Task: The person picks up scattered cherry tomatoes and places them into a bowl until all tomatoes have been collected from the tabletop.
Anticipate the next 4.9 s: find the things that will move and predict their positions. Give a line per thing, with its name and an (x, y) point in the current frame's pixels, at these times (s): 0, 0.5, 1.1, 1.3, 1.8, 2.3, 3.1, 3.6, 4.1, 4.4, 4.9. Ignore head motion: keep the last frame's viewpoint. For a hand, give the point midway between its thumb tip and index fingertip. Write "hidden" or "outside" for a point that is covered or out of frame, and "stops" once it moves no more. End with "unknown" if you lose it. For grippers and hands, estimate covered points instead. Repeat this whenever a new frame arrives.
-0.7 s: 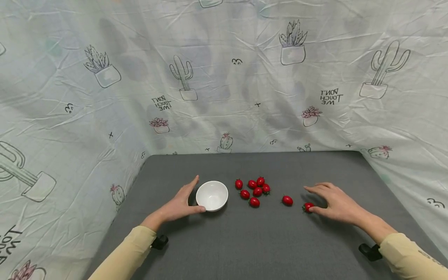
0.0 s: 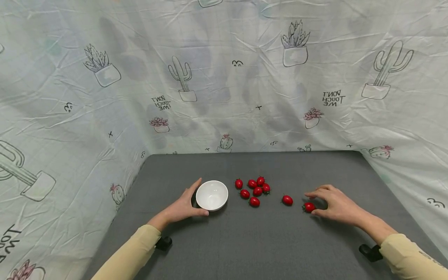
red cherry tomato: (309, 207) (309, 207) (309, 207) (308, 206) (308, 206) (288, 192) (246, 179) (230, 177) (221, 180) (216, 182) (212, 187)
right hand: (309, 206) (310, 208) (309, 208) (308, 208) (306, 208) (287, 194) (242, 180) (226, 180) (217, 182) (213, 185) (209, 189)

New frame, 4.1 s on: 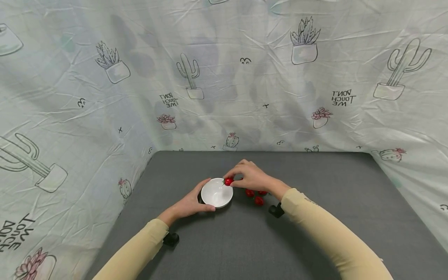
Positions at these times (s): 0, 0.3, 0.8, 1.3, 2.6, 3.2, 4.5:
red cherry tomato: (228, 181) (224, 183) (220, 188) (220, 193) stops
right hand: (225, 183) (221, 186) (216, 189) (221, 185) (269, 183) (284, 194) (292, 201)

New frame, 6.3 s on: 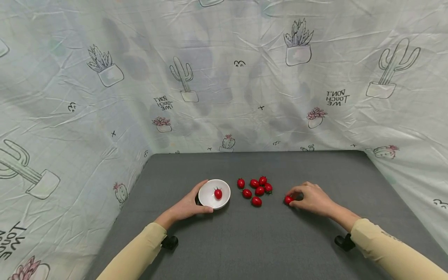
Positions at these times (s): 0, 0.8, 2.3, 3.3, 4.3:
red cherry tomato: (288, 200) (284, 186) (237, 177) (225, 186) (221, 200)
right hand: (287, 202) (283, 188) (234, 179) (222, 189) (223, 189)

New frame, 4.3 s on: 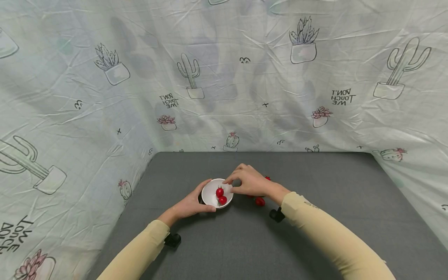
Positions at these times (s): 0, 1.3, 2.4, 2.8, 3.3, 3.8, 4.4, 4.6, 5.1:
right hand: (225, 189) (264, 177) (272, 188) (271, 191) (269, 191) (273, 189) (272, 190) (272, 190) (274, 185)

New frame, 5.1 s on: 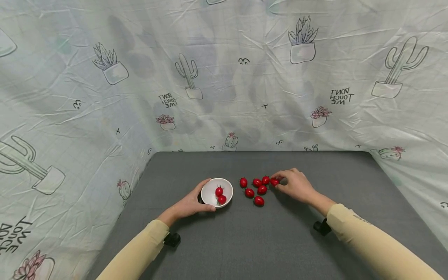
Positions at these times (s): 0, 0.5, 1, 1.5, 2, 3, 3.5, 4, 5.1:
red cherry tomato: (274, 182) (272, 171) (265, 164) (247, 167) (235, 170) (218, 182) (216, 187) stops
left hand: (210, 194) (210, 194) (210, 194) (210, 194) (210, 193) (210, 193) (211, 193) (210, 193) (210, 184)
right hand: (273, 184) (270, 173) (263, 166) (245, 169) (232, 172) (215, 184) (213, 189) (210, 193) (226, 171)

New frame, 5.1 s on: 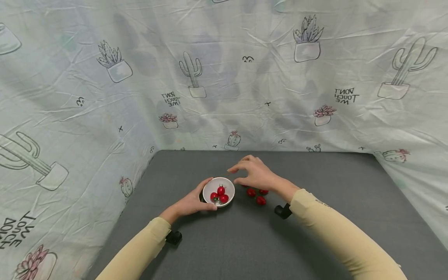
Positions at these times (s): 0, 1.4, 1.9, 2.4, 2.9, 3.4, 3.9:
right hand: (229, 178) (265, 172) (267, 176) (268, 178) stops

